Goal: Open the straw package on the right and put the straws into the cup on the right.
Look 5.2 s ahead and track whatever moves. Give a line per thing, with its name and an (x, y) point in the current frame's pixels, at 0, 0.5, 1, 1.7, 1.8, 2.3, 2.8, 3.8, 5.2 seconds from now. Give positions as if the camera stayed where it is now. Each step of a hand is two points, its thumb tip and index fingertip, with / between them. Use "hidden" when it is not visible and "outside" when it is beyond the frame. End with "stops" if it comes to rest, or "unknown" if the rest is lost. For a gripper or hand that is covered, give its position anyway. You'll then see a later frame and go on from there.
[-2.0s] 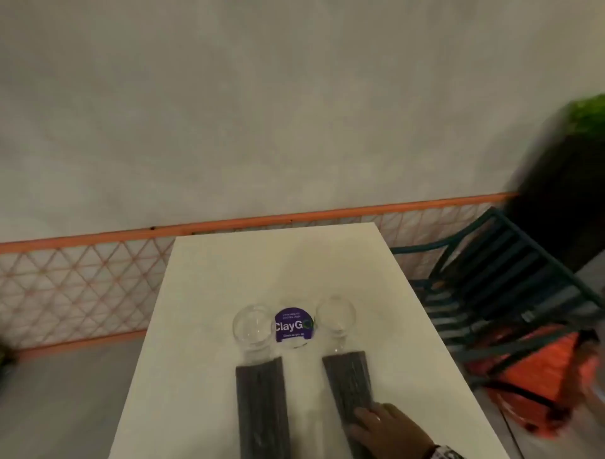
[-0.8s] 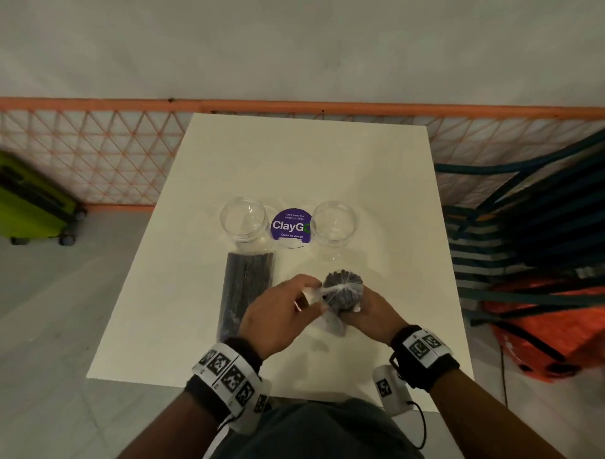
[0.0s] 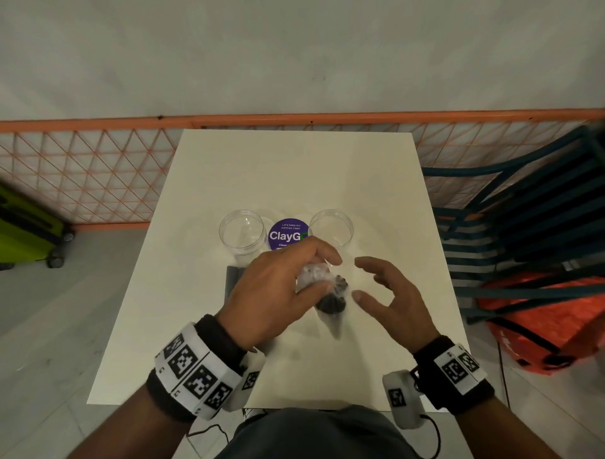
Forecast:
bundle of thin black straws: (332, 303) (325, 301) (324, 301) (330, 304) (331, 303) (334, 310) (331, 311) stops
clear plastic straw bag: (328, 293) (324, 293) (322, 288) (332, 289) (332, 290) (333, 296) (333, 301) (335, 307) (334, 327)
left hand: (328, 282)/(338, 264) (325, 266)/(344, 252) (340, 257)/(341, 222) (330, 312)/(312, 273) (326, 314)/(314, 289) (312, 308)/(316, 307) (340, 324)/(325, 283) (337, 332)/(327, 308) (340, 334)/(336, 308)
right hand: (355, 294)/(356, 263) (325, 323)/(340, 255) (314, 318)/(325, 272) (320, 308)/(341, 294) (317, 313)/(333, 293) (315, 318)/(326, 291) (314, 320)/(319, 300) (323, 335)/(330, 298) (324, 344)/(336, 293)

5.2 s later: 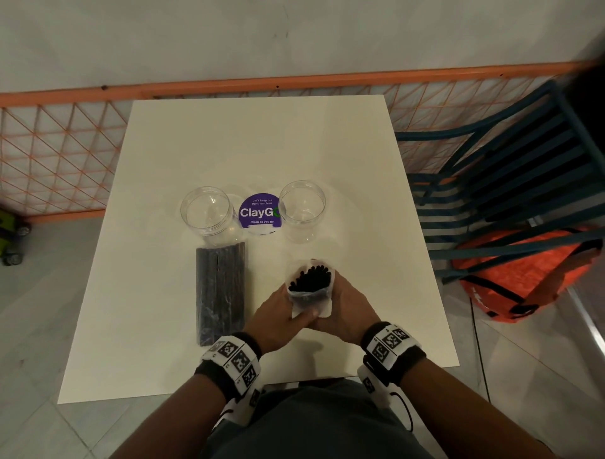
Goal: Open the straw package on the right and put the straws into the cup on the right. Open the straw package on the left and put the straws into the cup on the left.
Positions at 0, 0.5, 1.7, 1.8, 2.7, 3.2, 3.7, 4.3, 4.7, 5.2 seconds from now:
bundle of thin black straws: (310, 289) (308, 285) (299, 280) (295, 276) (319, 166) (320, 180) (304, 193) stops
clear plastic straw bag: (310, 301) (308, 305) (294, 291) (294, 287) (328, 147) (352, 131) (460, 192) (368, 250) stops
bundle of thick black straws: (220, 293) (220, 293) (220, 293) (220, 293) (220, 293) (220, 293) (220, 293) (220, 293) (220, 293) (192, 301)
clear plastic straw bag: (220, 293) (220, 293) (220, 293) (220, 293) (220, 293) (220, 293) (220, 293) (220, 293) (220, 293) (192, 301)
left hand: (316, 308)/(312, 282) (319, 318)/(305, 282) (305, 308)/(307, 270) (304, 300)/(308, 275) (236, 324)/(235, 310) (233, 329)/(228, 317) (235, 337)/(231, 330) (238, 340)/(233, 334) (207, 318)/(188, 309) (210, 317)/(213, 321)
right hand: (300, 319)/(311, 266) (299, 303)/(305, 272) (298, 272)/(269, 261) (290, 260)/(258, 253) (288, 171)/(310, 156) (311, 143)/(325, 133) (388, 196)/(392, 203) (344, 266)/(361, 283) (308, 300)/(318, 297) (219, 333)/(231, 320)

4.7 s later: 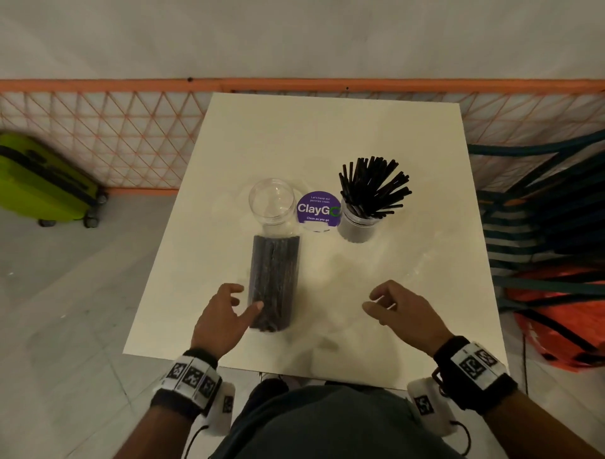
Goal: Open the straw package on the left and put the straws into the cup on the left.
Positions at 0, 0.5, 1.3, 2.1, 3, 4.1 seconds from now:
bundle of thick black straws: (273, 282) (255, 284) (239, 267) (204, 269) (233, 262) (244, 267)
clear plastic straw bag: (273, 282) (255, 284) (237, 268) (203, 261) (233, 252) (245, 246)
left hand: (261, 302)/(244, 290) (264, 301)/(264, 306) (242, 266)/(241, 270) (240, 243)/(241, 231) (230, 241)/(244, 230) (250, 298)/(232, 234)
right hand: (362, 303)/(372, 301) (270, 318)/(281, 308) (251, 295)/(278, 257) (282, 284)/(275, 236) (274, 274)/(274, 226) (255, 280)/(270, 244)

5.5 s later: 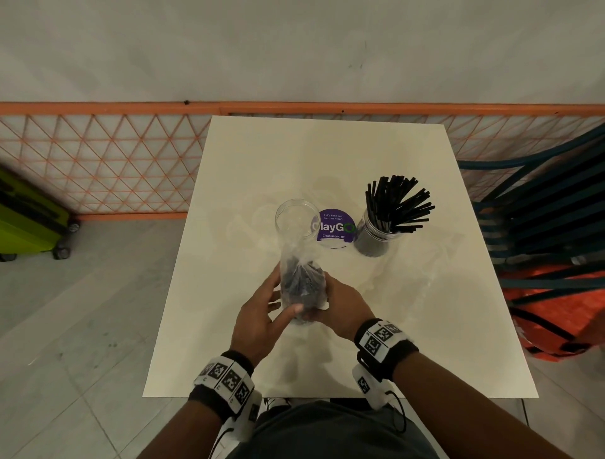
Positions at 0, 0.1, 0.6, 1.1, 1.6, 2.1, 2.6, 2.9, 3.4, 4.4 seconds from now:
bundle of thick black straws: (303, 287) (304, 290) (306, 288) (302, 285) (301, 286) (311, 290) (286, 269) (277, 259) (288, 265) (318, 177)
clear plastic straw bag: (302, 276) (303, 281) (306, 288) (303, 297) (302, 305) (305, 312) (286, 277) (276, 263) (274, 299) (327, 149)
left hand: (297, 302)/(287, 270) (295, 303)/(293, 290) (299, 306)/(292, 287) (294, 308)/(287, 288) (297, 318)/(287, 284) (314, 337)/(300, 297) (303, 323)/(285, 279) (293, 306)/(291, 268) (282, 279)/(293, 265) (291, 192)/(299, 174)
right hand: (297, 314)/(306, 275) (297, 318)/(307, 269) (298, 316)/(313, 260) (300, 318)/(311, 280) (302, 317)/(311, 281) (294, 316)/(304, 291) (291, 286)/(292, 270) (306, 266)/(306, 225) (268, 267)/(247, 260) (295, 166)/(316, 155)

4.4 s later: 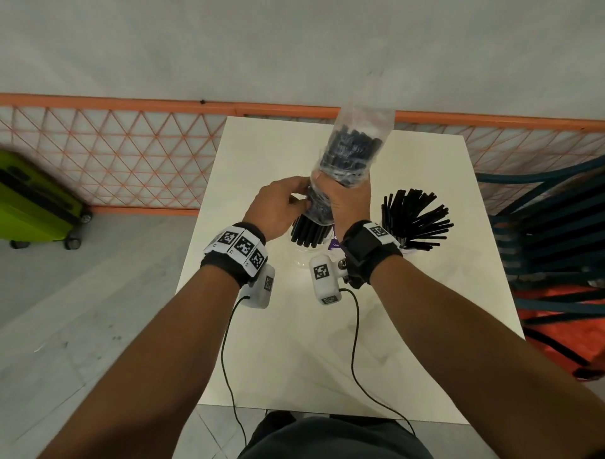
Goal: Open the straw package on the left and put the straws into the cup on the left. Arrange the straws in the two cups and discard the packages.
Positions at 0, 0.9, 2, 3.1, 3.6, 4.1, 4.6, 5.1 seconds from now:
bundle of thick black straws: (334, 187) (316, 224) (316, 224) (321, 219) (321, 219) (321, 219) (326, 219) (326, 219)
clear plastic straw bag: (347, 163) (427, 147) (381, 334) stops
left hand: (305, 203)/(314, 184) (266, 263)/(269, 256) (317, 300)/(294, 271) (333, 231)/(321, 203) (331, 234)/(320, 202) (332, 237)/(322, 202) (343, 237)/(305, 181) (422, 269)/(380, 218)
right hand: (312, 176)/(333, 165) (406, 147)/(411, 150) (424, 294)/(446, 301) (314, 226)/(340, 186) (311, 227)/(336, 191) (311, 229)/(338, 189) (390, 229)/(394, 212) (426, 264)/(460, 213)

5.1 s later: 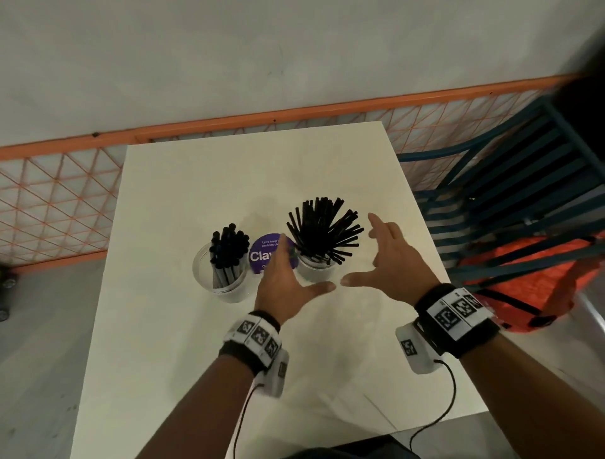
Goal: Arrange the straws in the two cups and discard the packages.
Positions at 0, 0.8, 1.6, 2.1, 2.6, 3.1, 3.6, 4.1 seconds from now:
bundle of thin black straws: (320, 237) (331, 225) (339, 229) (334, 227) (338, 227) (336, 236) stops
clear plastic straw bag: (326, 355) (326, 355) (326, 355) (326, 355) (326, 355) (326, 355) (326, 355) (329, 342)
left hand: (339, 286)/(292, 235) (339, 243)/(329, 209) (361, 255)/(332, 207) (345, 245)/(338, 220) (354, 248)/(332, 202) (368, 256)/(330, 197) (349, 334)/(322, 297) (333, 347)/(346, 352)
right hand: (340, 280)/(369, 214) (330, 240)/(333, 219) (341, 242)/(359, 204) (315, 230)/(332, 195) (317, 238)/(333, 196) (377, 232)/(393, 203) (382, 277)/(402, 281) (358, 350)/(360, 341)

